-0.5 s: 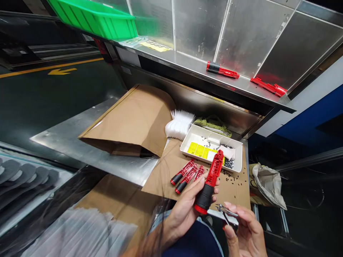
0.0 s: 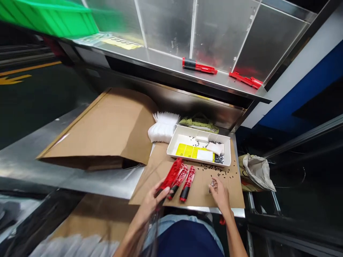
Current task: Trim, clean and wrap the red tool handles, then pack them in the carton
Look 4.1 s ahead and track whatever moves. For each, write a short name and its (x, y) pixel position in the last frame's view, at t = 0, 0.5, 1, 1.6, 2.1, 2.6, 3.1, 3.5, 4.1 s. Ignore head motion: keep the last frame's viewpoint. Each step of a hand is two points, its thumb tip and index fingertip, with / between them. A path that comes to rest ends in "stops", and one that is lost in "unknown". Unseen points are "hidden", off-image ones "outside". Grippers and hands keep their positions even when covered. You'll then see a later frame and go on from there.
red and black tool handle: (168, 179) (159, 170) (160, 182) (177, 172) (199, 174) (202, 180) (199, 181) (196, 181) (199, 180)
white cleaning sponge: (214, 148) (214, 148) (214, 148) (212, 142) (221, 149) (222, 157) (215, 165) (208, 174) (213, 173)
left hand: (171, 186)/(170, 179) (159, 176)/(158, 172) (158, 186)/(166, 181) (175, 172)/(184, 170) (194, 163)/(203, 179) (188, 167)/(206, 170) (185, 173)/(204, 176) (186, 177)/(199, 172) (201, 184)/(205, 175)
right hand: (211, 185)/(211, 179) (210, 184)/(210, 178) (216, 157)/(216, 153) (213, 144)/(213, 139) (215, 164)/(213, 150) (214, 175)/(211, 161) (211, 178)/(205, 164) (212, 178)/(206, 167) (215, 175)/(210, 165)

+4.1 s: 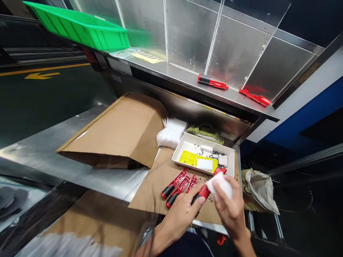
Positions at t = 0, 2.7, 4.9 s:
red and black tool handle: (205, 191) (215, 190) hidden
white cleaning sponge: (220, 186) (243, 178) (228, 175)
left hand: (207, 196)/(210, 187) (221, 188)/(215, 186) unknown
right hand: (221, 188)/(217, 177) (240, 184)/(237, 171) (225, 180)/(224, 167)

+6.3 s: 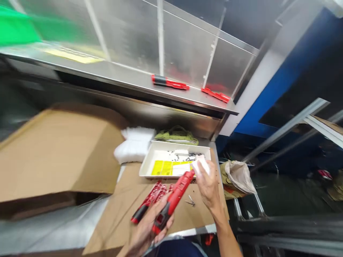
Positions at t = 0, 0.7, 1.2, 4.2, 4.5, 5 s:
red and black tool handle: (168, 201) (161, 201) (170, 197) (163, 218) outside outside
white cleaning sponge: (201, 167) (174, 192) (180, 181) (191, 186) (194, 220) (182, 256)
right hand: (196, 179)/(193, 166) (179, 195)/(175, 180) (179, 196)/(174, 182) (195, 199)/(184, 190) (198, 234)/(180, 228) outside

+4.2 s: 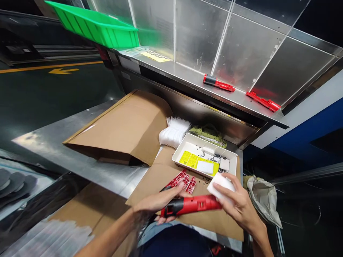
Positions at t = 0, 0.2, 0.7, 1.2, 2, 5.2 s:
red and black tool handle: (191, 205) (174, 253) outside (162, 209) (153, 172) (153, 172)
red and black tool handle: (175, 181) (175, 181) (175, 181) (175, 181) (168, 184) (194, 197)
white cleaning sponge: (221, 187) (218, 223) (200, 250) (219, 211) (219, 199) hidden
left hand: (188, 188)/(195, 213) (184, 222)/(191, 235) (187, 226)/outside (157, 193)/(160, 184) (168, 182)/(169, 182) (193, 191)/(196, 202)
right hand: (222, 201)/(213, 189) (219, 238)/(205, 223) outside (220, 219)/(215, 210) (221, 206)/(219, 190) unknown

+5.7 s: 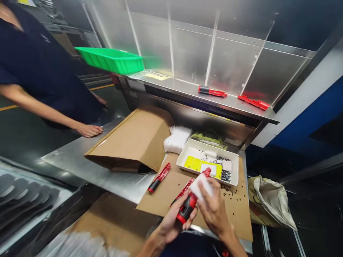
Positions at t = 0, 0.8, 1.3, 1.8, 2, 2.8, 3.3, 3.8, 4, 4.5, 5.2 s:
red and black tool handle: (193, 196) (206, 194) (203, 196) (202, 198) (201, 197) (199, 197) (203, 201) (196, 195) (195, 194) (191, 199) (190, 207)
white cleaning sponge: (201, 187) (214, 187) (211, 185) (218, 185) (221, 183) (220, 181) (222, 172) (235, 173) (220, 174) (237, 183) (216, 162)
left hand: (190, 190)/(197, 204) (199, 180)/(212, 191) (195, 180)/(212, 193) (194, 183)/(205, 190) (194, 183)/(204, 189) (196, 186)/(200, 187) (198, 189)/(201, 190) (191, 185)/(203, 195) (191, 185)/(204, 199) (190, 190)/(200, 193) (182, 198)/(196, 198)
right hand: (205, 192)/(204, 176) (214, 197)/(210, 183) (212, 197)/(208, 183) (220, 192)/(216, 181) (220, 189)/(219, 177) (220, 190)/(215, 177) (221, 187)/(215, 176) (232, 182)/(230, 170) (221, 184)/(218, 172) (233, 197)/(232, 180) (217, 170)/(217, 161)

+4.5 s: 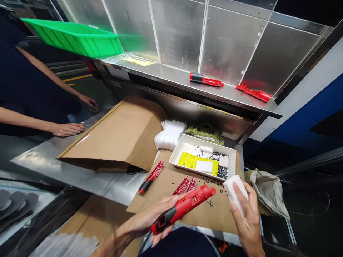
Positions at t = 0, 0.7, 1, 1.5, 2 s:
red and black tool handle: (183, 207) (182, 215) (183, 212) (187, 215) (186, 218)
white cleaning sponge: (236, 192) (213, 161) (212, 156) stops
left hand: (182, 197)/(193, 198) (174, 205)/(189, 202) (179, 201)/(188, 198) (183, 204)/(191, 203) (184, 206)/(192, 202)
right hand: (230, 205)/(230, 186) (213, 169)/(214, 160) (213, 179)/(206, 179) (217, 185)/(206, 201) (211, 184)/(210, 203)

